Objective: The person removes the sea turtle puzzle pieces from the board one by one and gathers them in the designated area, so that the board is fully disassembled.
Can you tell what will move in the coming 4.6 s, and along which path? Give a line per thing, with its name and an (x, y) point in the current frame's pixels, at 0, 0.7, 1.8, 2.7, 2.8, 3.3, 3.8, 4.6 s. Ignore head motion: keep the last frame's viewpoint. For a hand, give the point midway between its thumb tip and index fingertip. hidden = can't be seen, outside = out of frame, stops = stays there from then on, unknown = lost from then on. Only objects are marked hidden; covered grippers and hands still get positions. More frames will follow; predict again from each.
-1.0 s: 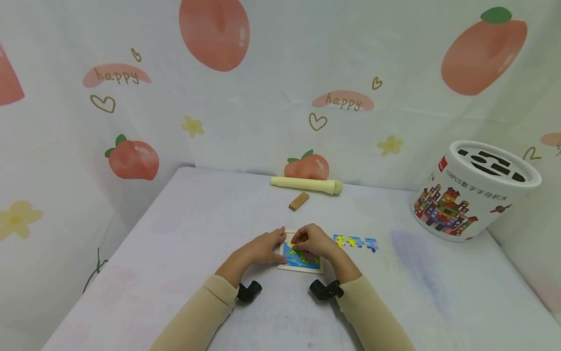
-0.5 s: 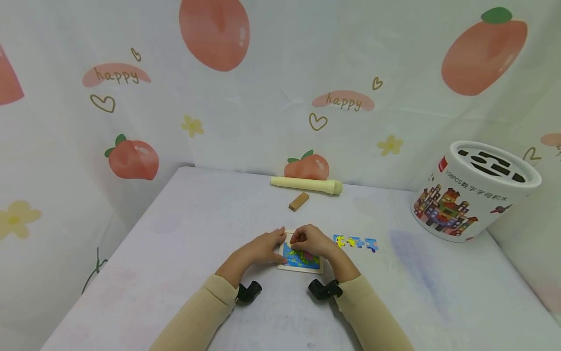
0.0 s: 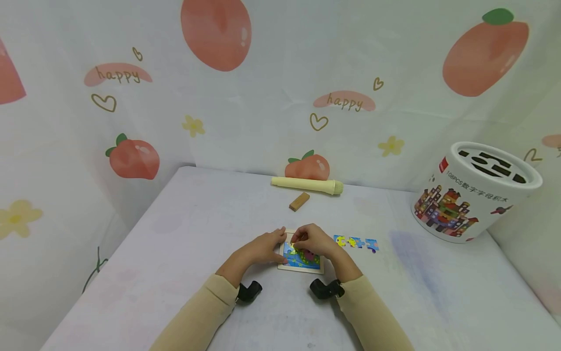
blue and yellow puzzle piece: (290, 249) (290, 248) (321, 252) (341, 255) stops
right hand: (290, 246) (290, 244) (321, 249) (342, 254) (343, 254) (346, 256) stops

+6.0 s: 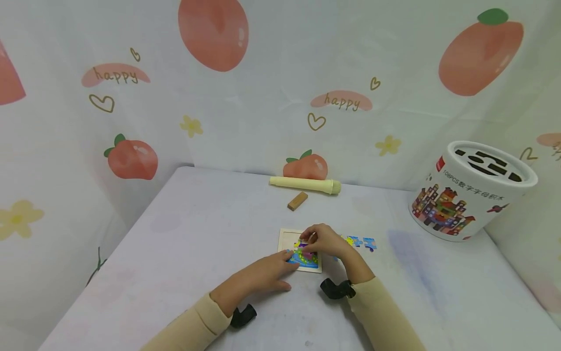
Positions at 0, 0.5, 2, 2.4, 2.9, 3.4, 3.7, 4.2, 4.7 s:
yellow, green and purple puzzle piece: (300, 249) (300, 249) (305, 248) (326, 248) (346, 252) (357, 255) stops
right hand: (299, 247) (297, 248) (305, 243) (325, 242) (346, 246) (357, 251) (357, 251) (358, 254) (358, 259)

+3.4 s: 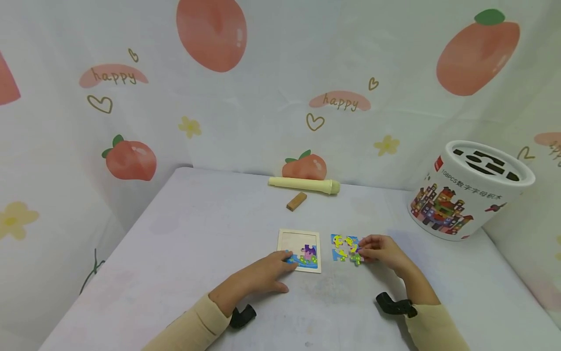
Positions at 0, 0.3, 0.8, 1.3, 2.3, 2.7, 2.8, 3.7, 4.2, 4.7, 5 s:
right hand: (356, 250) (356, 251) (358, 254) (357, 259) (358, 261) (357, 259) (355, 258) (309, 248) (305, 251) (309, 248) (310, 247)

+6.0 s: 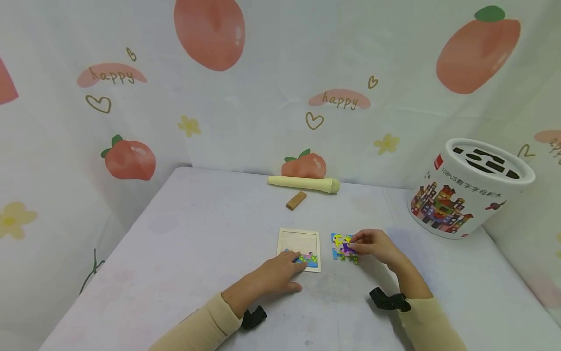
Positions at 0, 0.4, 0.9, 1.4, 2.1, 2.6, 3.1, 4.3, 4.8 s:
purple and pink puzzle piece: (348, 249) (364, 252) (372, 254) stops
right hand: (349, 246) (365, 250) (374, 253) (374, 255) (375, 260) unknown

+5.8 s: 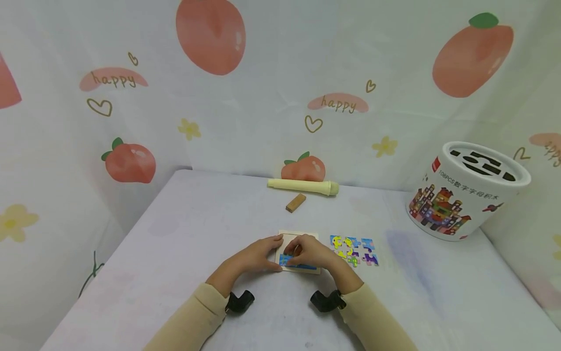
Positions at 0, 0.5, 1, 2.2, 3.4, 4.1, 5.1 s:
blue corner puzzle piece: (286, 260) (285, 260) (285, 260) (321, 267) (340, 273) stops
right hand: (282, 261) (283, 259) (284, 256) (321, 264) (343, 274) (343, 279) (340, 275)

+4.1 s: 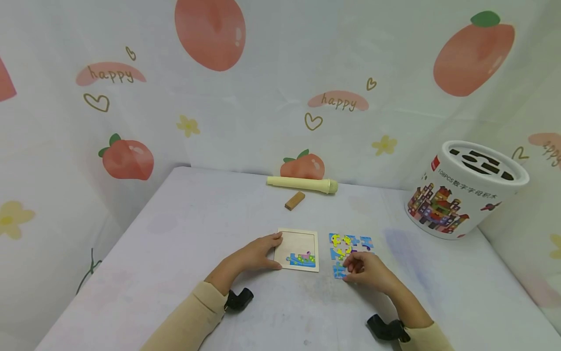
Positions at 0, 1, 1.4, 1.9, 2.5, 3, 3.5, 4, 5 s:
blue and green puzzle piece: (297, 260) (297, 260) (297, 260) (296, 260) (296, 260) (296, 259) (299, 260) (325, 261) (356, 272)
right hand: (342, 277) (339, 273) (316, 259) (296, 259) (297, 262) (297, 259) (301, 258) (327, 259) (359, 270)

